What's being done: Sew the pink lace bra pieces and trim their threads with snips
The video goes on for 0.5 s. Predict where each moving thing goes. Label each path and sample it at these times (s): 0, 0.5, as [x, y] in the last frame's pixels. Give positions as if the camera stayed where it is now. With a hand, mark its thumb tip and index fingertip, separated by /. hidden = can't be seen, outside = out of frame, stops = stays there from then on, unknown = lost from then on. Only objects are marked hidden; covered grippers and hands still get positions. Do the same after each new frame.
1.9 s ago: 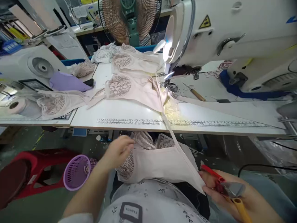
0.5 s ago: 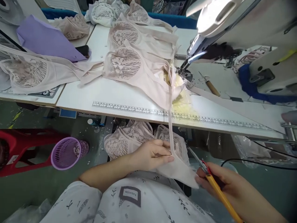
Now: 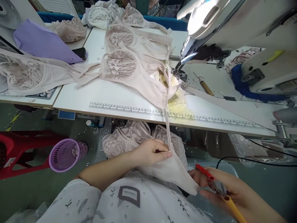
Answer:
pink lace bra: [167, 168] [159, 162]
left hand: [172, 155]/[162, 160] [166, 151]/[161, 159]

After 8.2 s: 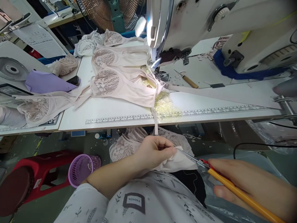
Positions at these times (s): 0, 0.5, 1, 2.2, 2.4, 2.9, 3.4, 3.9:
scissors with orange and red handles: hidden hidden [208, 166] [205, 161] [218, 168] [196, 160] [196, 157] [207, 155]
pink lace bra: [174, 161] [174, 161] [167, 160] [169, 160] [169, 161] [164, 163] [160, 163] [159, 166]
left hand: [179, 153]/[174, 157] [181, 152]/[174, 156] [173, 149]/[166, 150] [183, 152]/[172, 153] [182, 154]/[172, 152] [174, 153]/[168, 150] [173, 150]/[166, 148] [178, 162]/[181, 151]

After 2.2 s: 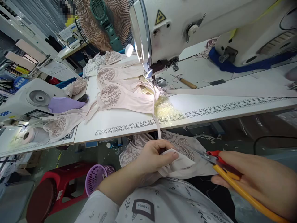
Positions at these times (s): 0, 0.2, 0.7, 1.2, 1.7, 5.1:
scissors with orange and red handles: [217, 165] [226, 171] [202, 163] [202, 160] [211, 156] [180, 97]
pink lace bra: [174, 165] [174, 166] [170, 169] [167, 169] [165, 171] [162, 165]
left hand: [184, 155]/[176, 157] [183, 157]/[176, 156] [176, 157]/[173, 155] [174, 154]/[171, 153] [182, 166]/[184, 154] [121, 114]/[124, 112]
right hand: [208, 174]/[229, 177] [198, 168]/[214, 169] [181, 161]/[186, 161] [182, 158]/[188, 160] [187, 161]/[199, 167] [175, 107]/[184, 107]

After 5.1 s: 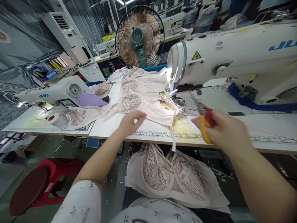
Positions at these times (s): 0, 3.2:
scissors with orange and red handles: [202, 116] [204, 168]
pink lace bra: [144, 107] [176, 179]
left hand: [144, 118]/[146, 117] [179, 173]/[169, 177]
right hand: [196, 124]/[206, 127] [207, 175]/[216, 181]

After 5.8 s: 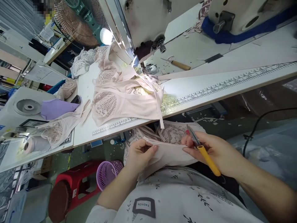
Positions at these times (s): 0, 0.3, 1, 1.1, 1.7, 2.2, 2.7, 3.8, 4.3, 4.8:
scissors with orange and red handles: [200, 147] [202, 145] [189, 153] [185, 153] [180, 144] [200, 132] [181, 134] [178, 131] [179, 130] [192, 136]
pink lace bra: [165, 155] [165, 155] [159, 160] [157, 160] [154, 159] [152, 150] [151, 149] [149, 151] [149, 152] [152, 156]
left hand: [159, 146]/[155, 150] [153, 145]/[151, 148] [165, 148]/[163, 152] [162, 148]/[160, 152] [156, 141]/[155, 145] [149, 133]/[151, 135] [145, 137]/[148, 137] [143, 135]/[145, 135] [144, 134]/[144, 137] [152, 139]/[153, 143]
right hand: [182, 148]/[193, 149] [181, 146]/[187, 146] [171, 155]/[178, 151] [170, 156]/[177, 153] [164, 149]/[168, 146] [170, 139]/[174, 134] [159, 139]/[163, 139] [156, 137]/[163, 136] [160, 135]/[163, 131] [192, 155]/[195, 147]

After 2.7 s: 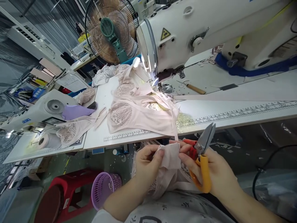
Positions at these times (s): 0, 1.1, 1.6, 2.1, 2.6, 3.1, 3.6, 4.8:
scissors with orange and red handles: [200, 154] [197, 150] [198, 150] [212, 158] [213, 160] [214, 161] [215, 161] [179, 140]
pink lace bra: [167, 164] [165, 166] [165, 166] [170, 172] [172, 173] [173, 172] [174, 171] [151, 165]
left hand: [163, 151]/[164, 152] [160, 148]/[160, 149] [162, 147]/[160, 151] [173, 153]/[170, 158] [176, 154]/[172, 158] [178, 153]/[171, 164] [177, 154]/[173, 164] [152, 149]/[152, 152]
right hand: [177, 155]/[180, 156] [173, 152]/[180, 153] [177, 151]/[180, 148] [213, 178]/[215, 171] [209, 180]/[229, 176] unknown

